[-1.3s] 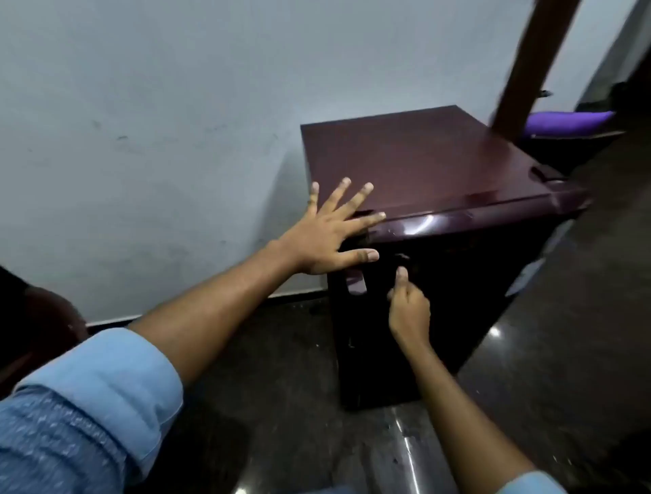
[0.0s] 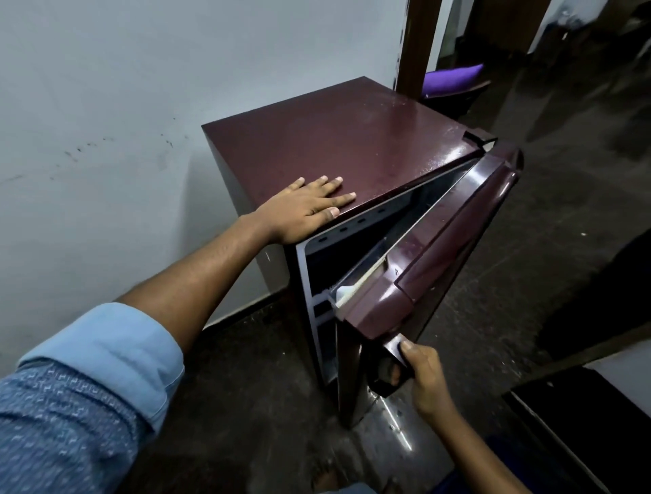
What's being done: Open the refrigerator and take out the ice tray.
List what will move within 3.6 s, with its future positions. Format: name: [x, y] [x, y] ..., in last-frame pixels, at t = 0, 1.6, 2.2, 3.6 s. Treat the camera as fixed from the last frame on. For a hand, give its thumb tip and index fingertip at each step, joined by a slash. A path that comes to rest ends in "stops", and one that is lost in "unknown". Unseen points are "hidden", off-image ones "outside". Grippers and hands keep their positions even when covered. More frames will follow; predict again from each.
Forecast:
maroon refrigerator door: [427, 270] [514, 336] [535, 316] [588, 318]
left hand: [334, 208]/[350, 192] outside outside [608, 309]/[629, 266]
right hand: [401, 339]/[394, 378] outside outside outside

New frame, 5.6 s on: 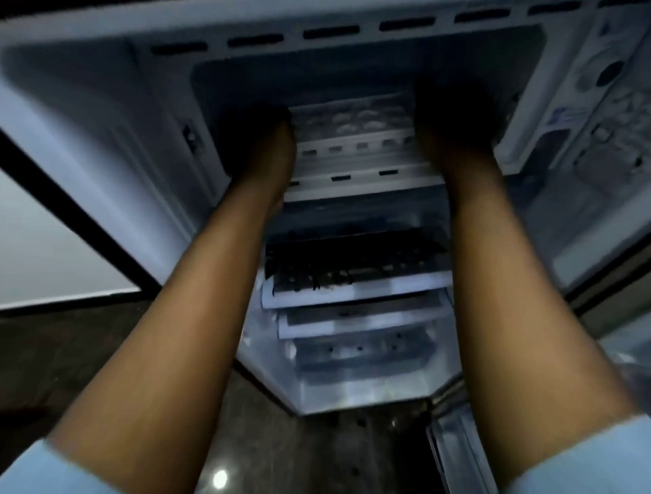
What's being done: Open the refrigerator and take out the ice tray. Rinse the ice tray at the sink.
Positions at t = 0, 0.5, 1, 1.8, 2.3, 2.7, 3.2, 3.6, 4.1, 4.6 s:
white ice tray: hidden hidden [375, 220] outside hidden hidden hidden hidden hidden hidden

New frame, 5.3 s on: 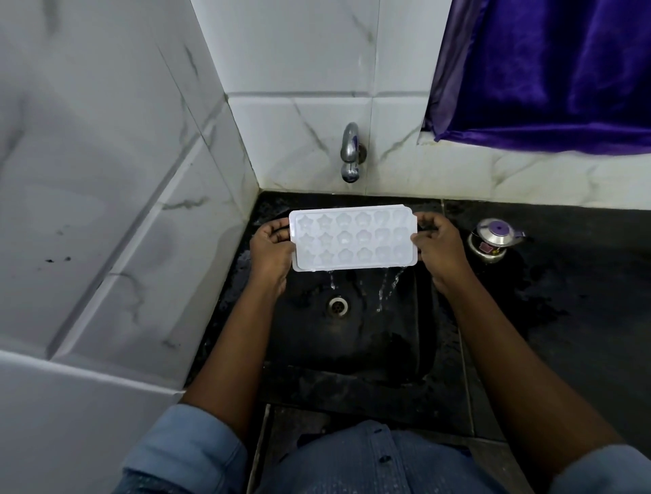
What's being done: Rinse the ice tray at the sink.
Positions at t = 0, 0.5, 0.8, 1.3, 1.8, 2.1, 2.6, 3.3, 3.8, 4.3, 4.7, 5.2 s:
white ice tray: [353, 238] [356, 232] [353, 226] [352, 224] [352, 220] [354, 217] [353, 210] [355, 220] [362, 218] [354, 241] [333, 253] [329, 234]
left hand: [294, 255]/[291, 227] [296, 248]/[294, 219] [293, 244]/[289, 215] [291, 242]/[287, 215] [284, 240]/[286, 214] [287, 236]/[290, 220] [277, 228]/[281, 220] [283, 238]/[283, 234] [291, 238]/[293, 232] [292, 244]/[298, 230] [269, 242]/[302, 244] [270, 231]/[303, 232]
right hand: [414, 240]/[413, 221] [419, 232]/[418, 214] [416, 224]/[418, 206] [416, 222]/[420, 202] [419, 220]/[421, 202] [423, 214]/[427, 204] [428, 217]/[433, 200] [432, 229]/[423, 212] [434, 223]/[425, 208] [415, 231]/[412, 223] [380, 209]/[377, 214] [349, 169]/[350, 174]

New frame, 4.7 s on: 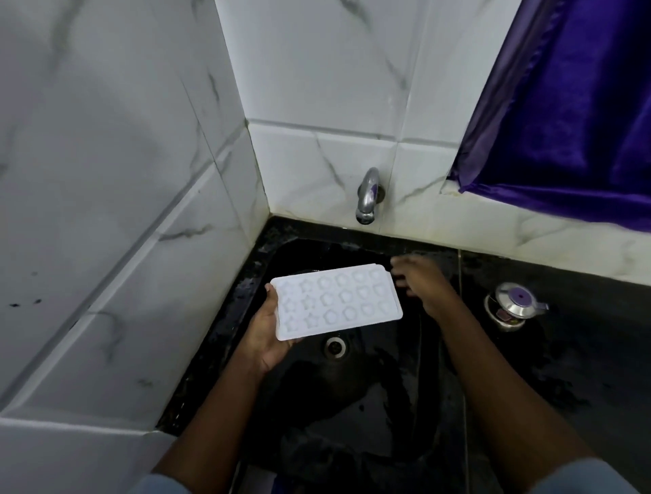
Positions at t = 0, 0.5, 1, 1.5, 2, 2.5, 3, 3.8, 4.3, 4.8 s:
white ice tray: [336, 301] [335, 278] [346, 271] [356, 278] [378, 276] [380, 270] [348, 278] [325, 287] [341, 291] [379, 283]
left hand: [269, 283]/[304, 287] [273, 267]/[308, 271] [282, 259]/[316, 263] [291, 262]/[325, 268] [319, 261]/[351, 267] [326, 256]/[359, 261] [287, 266]/[318, 271] [264, 276]/[296, 277] [279, 277]/[312, 279] [321, 266]/[353, 274]
right hand: [393, 261]/[388, 265] [365, 209]/[365, 213] [360, 215]/[365, 215] [360, 211]/[365, 213] stops

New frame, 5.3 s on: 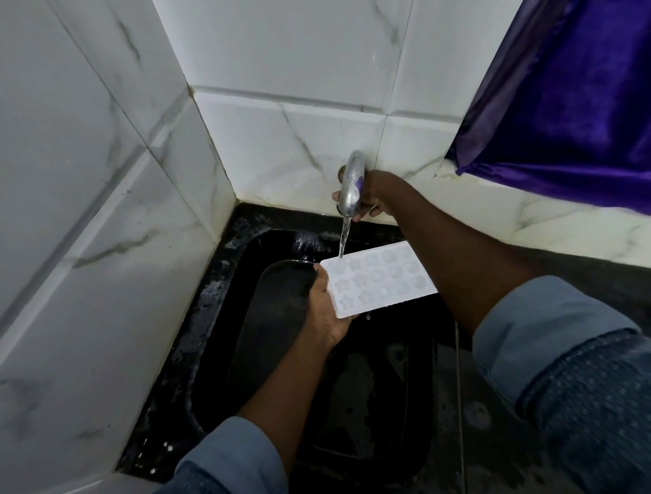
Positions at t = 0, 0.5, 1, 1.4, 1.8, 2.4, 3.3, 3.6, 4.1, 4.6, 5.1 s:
white ice tray: [378, 279] [340, 263] [312, 288] [307, 310] [324, 336] [321, 348] [326, 358] stops
left hand: [319, 264]/[356, 266] [273, 254]/[308, 255] [235, 282]/[277, 280] [221, 302]/[269, 296] [228, 317]/[280, 314] [225, 328]/[277, 324] [228, 337]/[281, 332] stops
right hand: [345, 201]/[344, 203] [341, 202]/[352, 203] [348, 198]/[346, 202] [383, 219]/[375, 224] [387, 304]/[379, 291] [370, 342]/[370, 317] [369, 347]/[373, 328] [369, 350]/[373, 331] [367, 347]/[374, 332] [366, 347]/[373, 331] [350, 362]/[355, 338]

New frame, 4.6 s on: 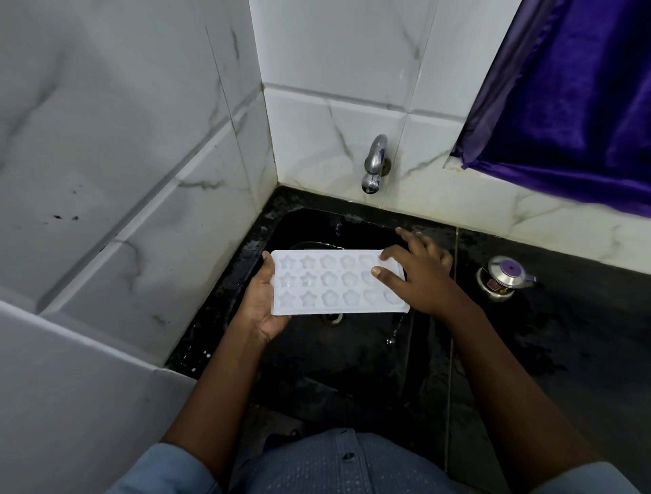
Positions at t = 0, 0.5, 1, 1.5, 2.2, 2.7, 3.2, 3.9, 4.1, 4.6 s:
left hand: [269, 251]/[307, 259] [272, 251]/[310, 259] [275, 251]/[312, 260] [277, 252]/[316, 262] [276, 252]/[314, 261] [277, 253]/[316, 261] stops
right hand: [376, 269]/[383, 265] [363, 275]/[368, 267] [364, 273]/[370, 271] [366, 276]/[371, 273] [366, 276]/[371, 271] [367, 276]/[370, 272] [372, 270]/[375, 268] [365, 274]/[373, 278] stops

